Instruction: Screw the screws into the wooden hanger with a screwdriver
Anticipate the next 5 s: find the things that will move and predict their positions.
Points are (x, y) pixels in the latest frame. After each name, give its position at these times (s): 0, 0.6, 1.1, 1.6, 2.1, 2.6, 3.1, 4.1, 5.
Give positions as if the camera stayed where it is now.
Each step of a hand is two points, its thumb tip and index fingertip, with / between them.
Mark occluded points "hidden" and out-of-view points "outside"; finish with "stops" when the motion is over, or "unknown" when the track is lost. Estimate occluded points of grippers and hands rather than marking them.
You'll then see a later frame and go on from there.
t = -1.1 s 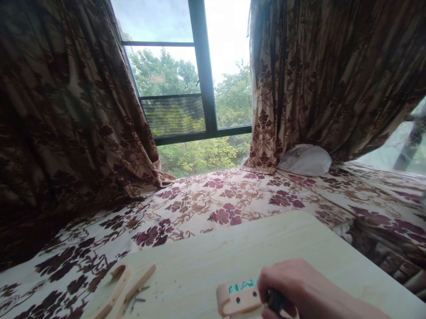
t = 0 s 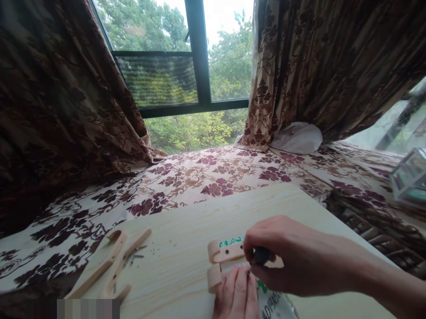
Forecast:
black-handled screwdriver: (260, 256) (255, 257) (257, 256) (256, 257) (256, 255) (254, 256) (252, 256) (252, 266) (255, 260)
left hand: (243, 289)/(251, 280) outside/(258, 277) outside/(257, 278) outside/(258, 277) outside/(255, 276) (272, 318)/(255, 276) outside/(256, 275) outside/(256, 275) outside/(256, 276)
right hand: (264, 273)/(257, 272) (265, 267)/(256, 275) (266, 254)/(259, 265) (264, 258)/(259, 257) (261, 256)/(268, 257) (258, 259)/(267, 259) (256, 254)/(264, 258) (255, 256)/(261, 267) (262, 253)/(265, 261)

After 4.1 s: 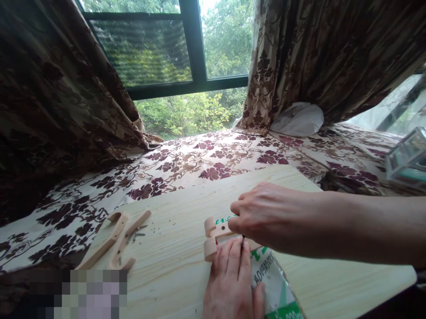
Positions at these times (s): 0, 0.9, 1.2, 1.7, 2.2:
left hand: (259, 281)/(247, 244) (256, 280)/(248, 245) (256, 280)/(248, 244) (257, 280)/(248, 245) (268, 297)/(247, 255)

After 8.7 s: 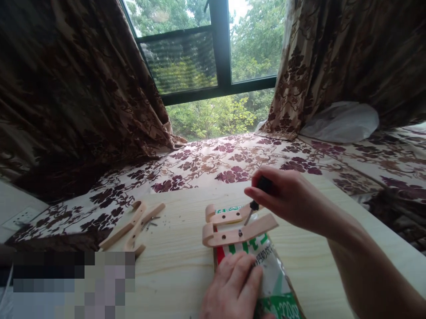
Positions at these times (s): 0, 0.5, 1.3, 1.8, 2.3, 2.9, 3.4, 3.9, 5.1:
black-handled screwdriver: (258, 198) (253, 204) (250, 214) (247, 217) (232, 223) (233, 210) (235, 223) (235, 222) (234, 225)
small metal screw: (240, 233) (240, 233) (240, 243) hidden hidden hidden hidden hidden hidden
left hand: (277, 318)/(259, 271) outside/(263, 274) (261, 285)/(248, 244) (260, 281)/(247, 240) (259, 274)/(246, 239) (257, 276)/(245, 239) (260, 282)/(244, 241) (257, 278)/(245, 239) unknown
right hand: (247, 192)/(257, 194) (242, 198)/(253, 199) (239, 208)/(249, 207) (239, 212)/(247, 213) (231, 223)/(242, 228) (235, 212)/(235, 213) (240, 224)/(246, 227) (239, 223)/(243, 225) (246, 225)/(246, 229)

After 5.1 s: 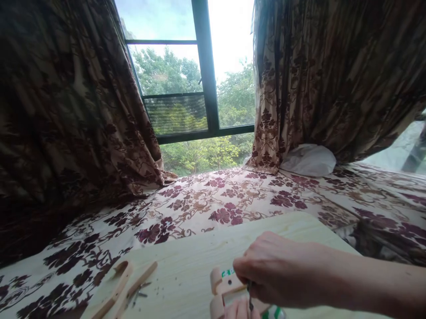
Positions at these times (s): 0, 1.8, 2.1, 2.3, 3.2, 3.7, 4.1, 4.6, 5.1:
black-handled screwdriver: (250, 287) (252, 271) (252, 275) (253, 275) (249, 278) (250, 282) (250, 281) (252, 291) (253, 292)
right hand: (261, 285)/(262, 290) (259, 270)/(272, 274) (260, 273)/(275, 274) (259, 271)/(273, 273) (254, 271)/(264, 282) (255, 274)/(265, 282) (252, 271)/(260, 278) (253, 278)/(259, 286) (256, 276)/(259, 282)

